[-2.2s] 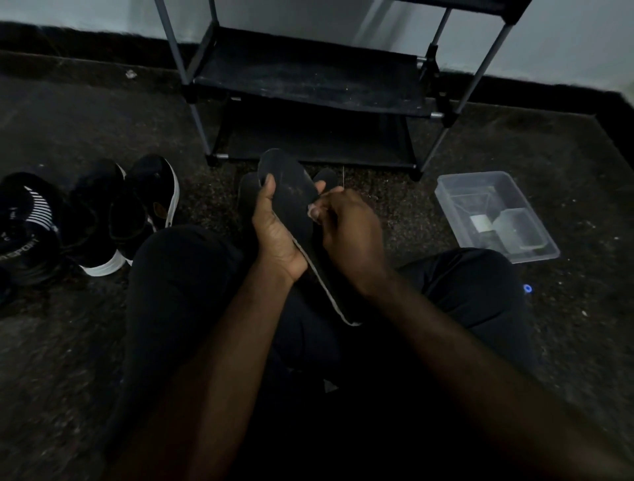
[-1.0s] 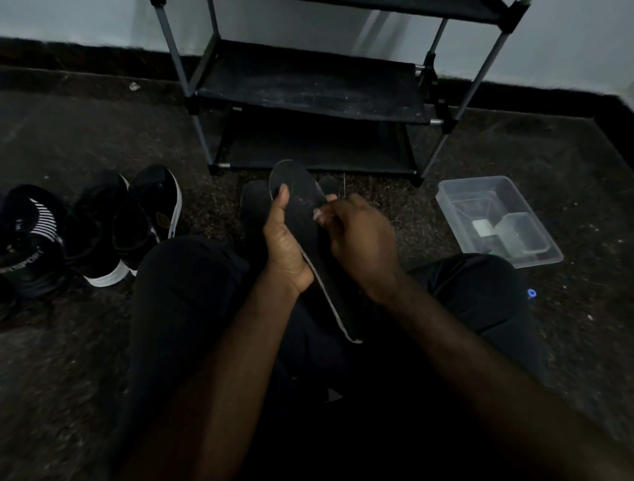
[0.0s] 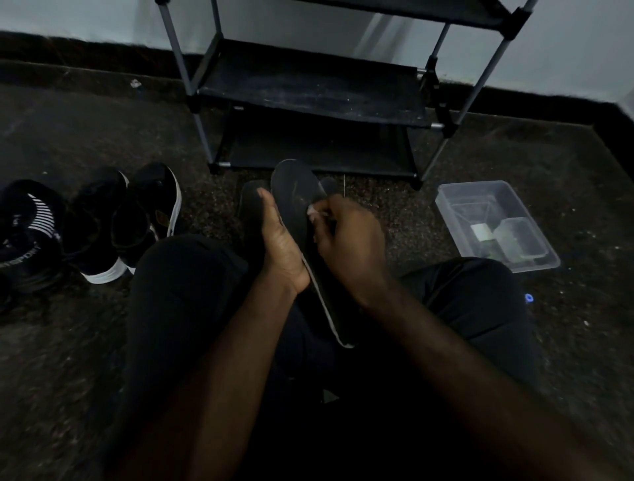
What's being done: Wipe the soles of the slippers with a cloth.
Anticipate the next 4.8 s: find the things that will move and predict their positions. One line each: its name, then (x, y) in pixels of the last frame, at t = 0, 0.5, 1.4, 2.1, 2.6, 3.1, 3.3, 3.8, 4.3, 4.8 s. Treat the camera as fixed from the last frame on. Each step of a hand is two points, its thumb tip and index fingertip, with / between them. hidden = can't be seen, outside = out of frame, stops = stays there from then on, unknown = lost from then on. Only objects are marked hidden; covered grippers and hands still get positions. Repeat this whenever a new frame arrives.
small pale cloth wad: (312, 212) (298, 229) (292, 230) (301, 212) (295, 229) (297, 230) (313, 208) (315, 212) (313, 222) (315, 217)
left hand: (268, 190)/(332, 193) (263, 194)/(338, 202) (268, 187)/(341, 205) (271, 189)/(330, 198) (273, 187)/(344, 212) (275, 187)/(339, 213) (288, 189)/(330, 191) (290, 193)/(336, 197) (287, 193)/(339, 202) (284, 191)/(330, 197)
right hand: (315, 212)/(314, 211) (303, 228)/(295, 228) (300, 230)/(292, 226) (305, 211)/(303, 212) (301, 231)/(296, 229) (302, 232)/(296, 232) (317, 205)/(314, 206) (320, 212)/(314, 206) (316, 220)/(311, 222) (318, 212)/(314, 214)

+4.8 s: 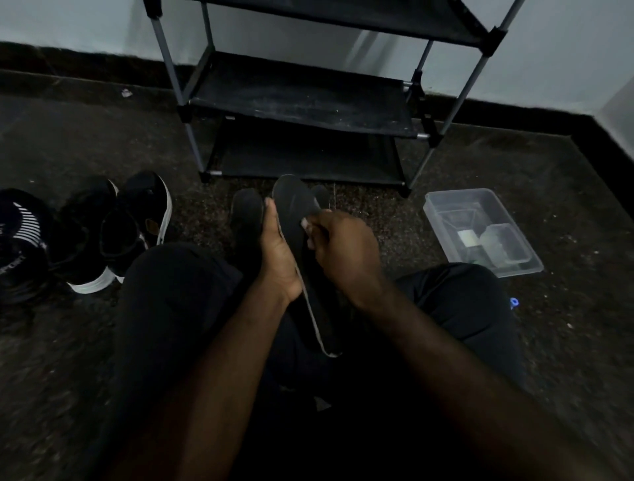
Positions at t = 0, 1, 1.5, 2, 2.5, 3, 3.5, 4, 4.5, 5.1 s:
black insole with pale edge: (315, 266) (321, 271) (328, 278) (332, 288) (337, 284) (338, 279) (345, 277) stops
small pale cloth wad: (305, 224) (303, 238) (302, 244) (291, 256) (302, 240) (315, 220) (324, 209) (327, 202) (320, 210) (301, 242)
left hand: (274, 199)/(320, 205) (287, 215)/(299, 193) (269, 191)/(306, 199) (251, 192)/(308, 199) (248, 193)/(309, 198) (255, 191)/(312, 197) (251, 190)/(311, 196) (249, 191)/(315, 194) (250, 193)/(312, 198) (261, 196)/(305, 202)
right hand: (308, 220)/(304, 221) (311, 237)/(304, 235) (308, 245)/(300, 244) (296, 255)/(289, 253) (306, 241)/(299, 235) (323, 225)/(313, 217) (332, 211)/(325, 206) (334, 203)/(331, 188) (323, 207)/(323, 210) (306, 244)/(306, 244)

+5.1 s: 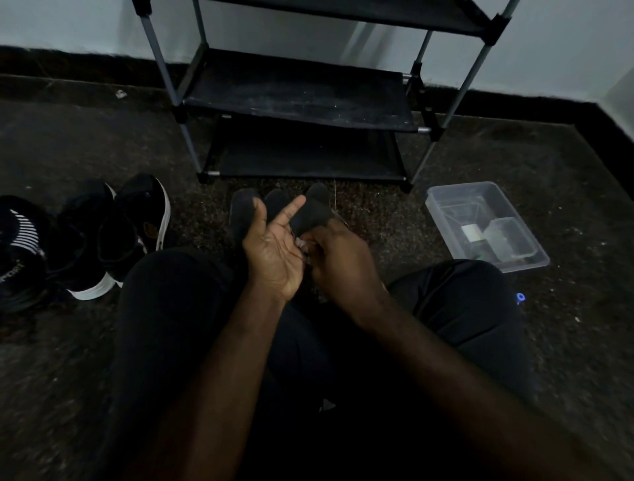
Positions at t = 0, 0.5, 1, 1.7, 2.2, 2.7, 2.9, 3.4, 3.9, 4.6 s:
black insole with pale edge: (352, 280) (353, 277) (346, 277) (344, 274) (343, 274) (338, 281) (350, 270) (340, 273) (342, 273) (332, 287)
small pale cloth wad: (301, 244) (306, 247) (331, 216) (298, 244) (287, 246) (288, 226) (310, 211) (295, 214) (301, 208) (288, 219)
left hand: (259, 199)/(305, 203) (289, 215)/(301, 202) (300, 236)/(304, 200) (265, 197)/(293, 199) (263, 194)/(297, 199) (274, 203)/(302, 198) (288, 195)/(297, 186) (273, 199)/(295, 188) (267, 193)/(298, 186) (253, 196)/(301, 195)
right hand: (306, 246)/(306, 246) (309, 246)/(305, 242) (334, 214)/(334, 214) (300, 243)/(300, 246) (288, 245)/(289, 249) (290, 226)/(289, 231) (311, 208)/(312, 213) (296, 212)/(294, 210) (303, 205)/(301, 208) (291, 216)/(291, 216)

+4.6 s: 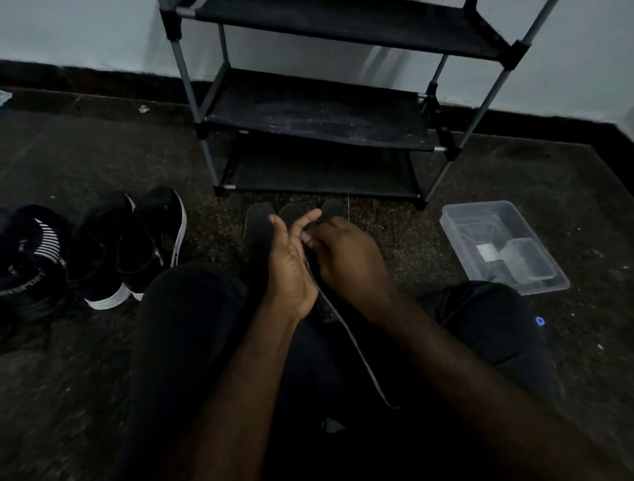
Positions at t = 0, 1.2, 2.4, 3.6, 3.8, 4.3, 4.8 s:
black insole with pale edge: (349, 307) (346, 304) (348, 295) (344, 293) (335, 282) (330, 272) (342, 276)
small pale cloth wad: (306, 238) (311, 225) (331, 258) (298, 240) (310, 257) (323, 237) (329, 245)
left hand: (273, 214)/(320, 213) (275, 215)/(316, 212) (285, 231)/(300, 222) (273, 232)/(284, 220) (264, 230)/(272, 218) (260, 227)/(262, 214) (270, 225)/(279, 214)
right hand: (310, 235)/(309, 235) (314, 224)/(313, 226) (331, 256)/(334, 261) (301, 239)/(299, 244) (311, 257)/(313, 264) (325, 233)/(327, 243) (299, 254)/(293, 254)

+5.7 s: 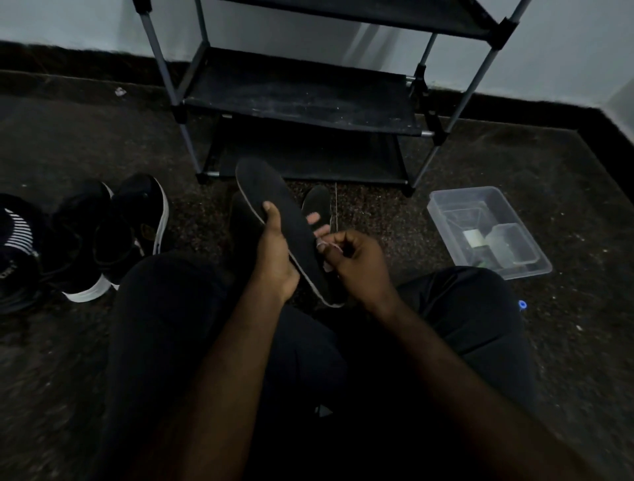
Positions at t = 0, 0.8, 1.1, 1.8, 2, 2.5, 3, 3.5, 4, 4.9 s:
black insole with pale edge: (294, 231) (264, 223) (259, 211) (301, 210) (304, 204) (293, 220) (286, 220) (317, 222) (316, 222) (296, 214)
small pale cloth wad: (323, 247) (308, 275) (285, 262) (305, 228) (295, 231) (302, 278) (299, 274) (327, 184) (320, 205) (301, 275)
left hand: (268, 201)/(314, 221) (220, 206)/(287, 203) (240, 204)/(300, 214) (279, 208)/(325, 215) (278, 206)/(323, 216) (266, 215)/(323, 227) (260, 212)/(313, 220) (297, 212)/(339, 221) (298, 214)/(336, 218) (275, 213)/(331, 232)
right hand: (323, 245)/(322, 249) (312, 271)/(305, 272) (291, 264)/(281, 260) (315, 227)/(303, 228) (305, 230)/(293, 230) (307, 277)/(299, 279) (299, 275)/(297, 277) (327, 180)/(326, 185) (317, 199)/(316, 203) (302, 274)/(298, 277)

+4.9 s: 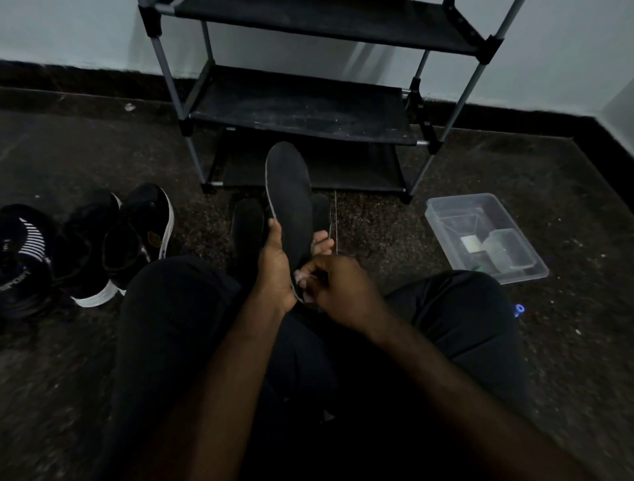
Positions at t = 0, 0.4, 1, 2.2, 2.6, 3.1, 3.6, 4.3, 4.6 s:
black insole with pale edge: (295, 220) (309, 223) (305, 218) (295, 219) (307, 218) stops
small pale cloth wad: (300, 278) (307, 248) (308, 241) (298, 270) (301, 242) (303, 259) (309, 285) (305, 271) (304, 251)
left hand: (275, 219)/(328, 237) (288, 222)/(327, 236) (286, 221)/(321, 231) (276, 219)/(321, 230) (287, 223)/(324, 230) (282, 222)/(320, 226) (284, 220)/(327, 233) (285, 221)/(325, 235) (282, 222)/(319, 227)
right hand: (300, 277)/(297, 280) (307, 248)/(307, 253) (308, 239)/(308, 243) (300, 270)/(297, 272) (309, 242)/(299, 241) (308, 257)/(301, 259) (322, 276)/(311, 281) (307, 271)/(313, 267) (313, 252)/(310, 257)

